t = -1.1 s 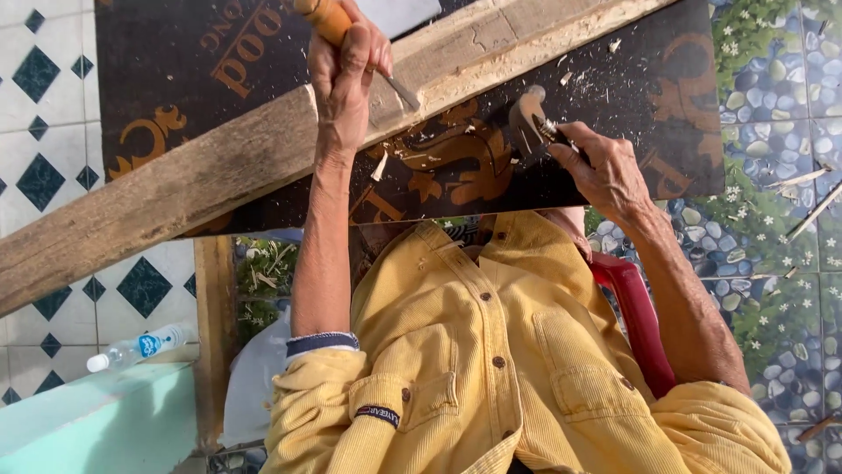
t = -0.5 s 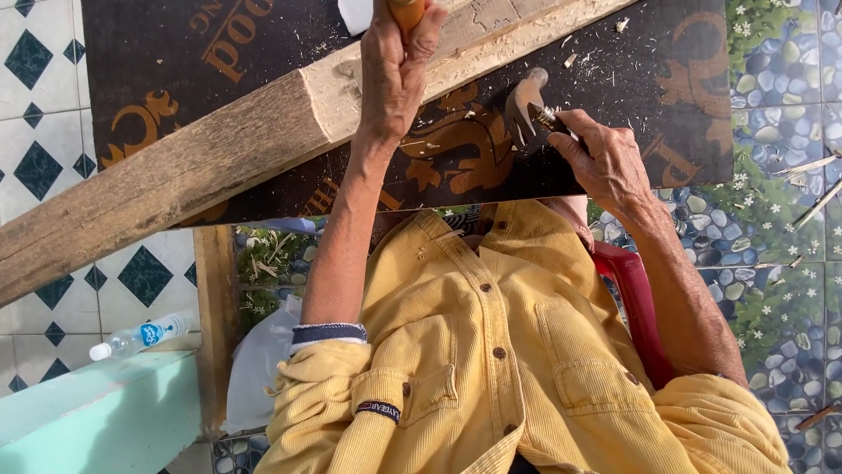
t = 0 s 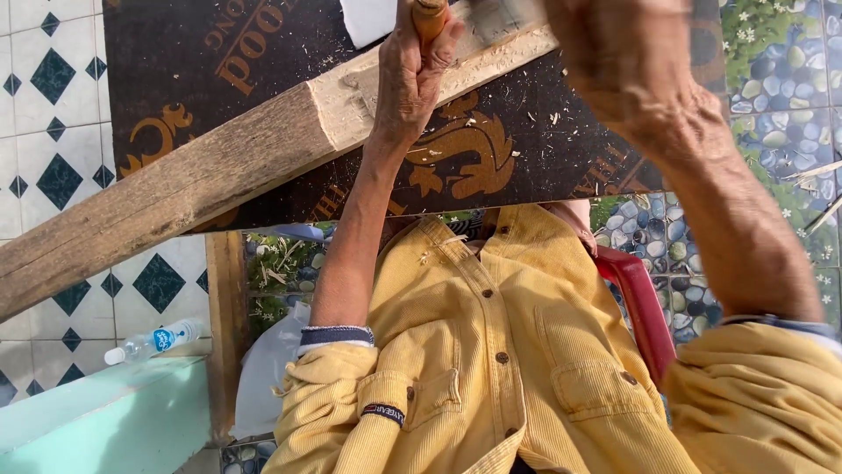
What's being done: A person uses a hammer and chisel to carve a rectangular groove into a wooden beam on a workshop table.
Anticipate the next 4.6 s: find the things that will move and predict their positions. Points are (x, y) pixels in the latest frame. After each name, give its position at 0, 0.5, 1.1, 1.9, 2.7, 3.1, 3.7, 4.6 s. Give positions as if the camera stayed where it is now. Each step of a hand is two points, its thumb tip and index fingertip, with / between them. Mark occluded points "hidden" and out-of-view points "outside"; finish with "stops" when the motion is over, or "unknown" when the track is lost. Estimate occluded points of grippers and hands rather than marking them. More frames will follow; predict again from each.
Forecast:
wooden-handled chisel: (429, 29) (417, 31) (371, 44) (410, 40) (413, 46) (423, 49) (395, 57) (351, 76)
claw hammer with black grip: (538, 84) (506, 6) (567, 118) (507, 13) (596, 32) (570, 76) (543, 121) (549, 139)
left hand: (444, 39)/(432, 0) (436, 40)/outside (384, 30)/(382, 27) (438, 51)/(429, 18) (437, 60)/(430, 27) (453, 74)/(432, 20) (399, 26)/(410, 13) (383, 65)/(375, 70)
right hand: (556, 3)/outside (520, 25)/(523, 7) (562, 129)/(563, 120) (509, 27)/(518, 25) (570, 23)/(580, 67) unknown

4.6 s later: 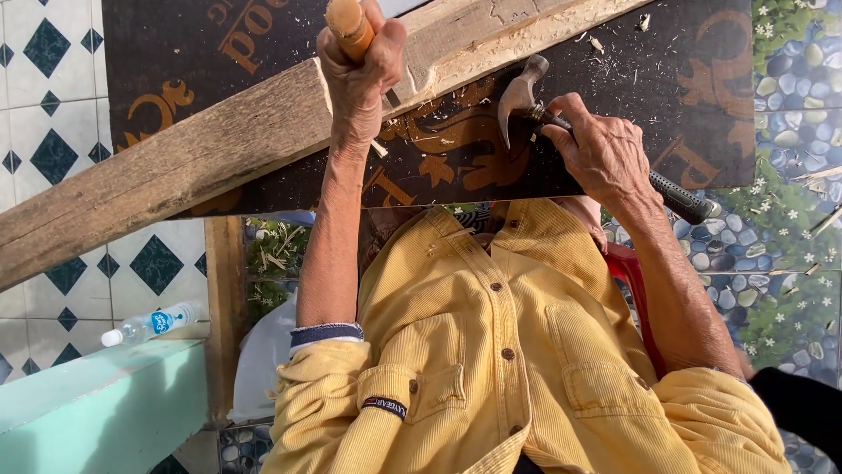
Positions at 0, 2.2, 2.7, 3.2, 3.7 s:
wooden-handled chisel: (364, 53) (380, 51) (374, 37) (361, 51) (350, 51)
claw hammer with black grip: (566, 128) (442, 19) (551, 103) (563, 139) (560, 137)
left hand: (399, 42)/(390, 48) (415, 32)/(413, 39) (397, 16)/outside outside/(355, 27) (386, 37)/(378, 46)
right hand: (543, 130)/(557, 112) (454, 26)/(459, 11) (545, 107)/(548, 102) (546, 141)/(556, 128) (543, 140)/(558, 126)

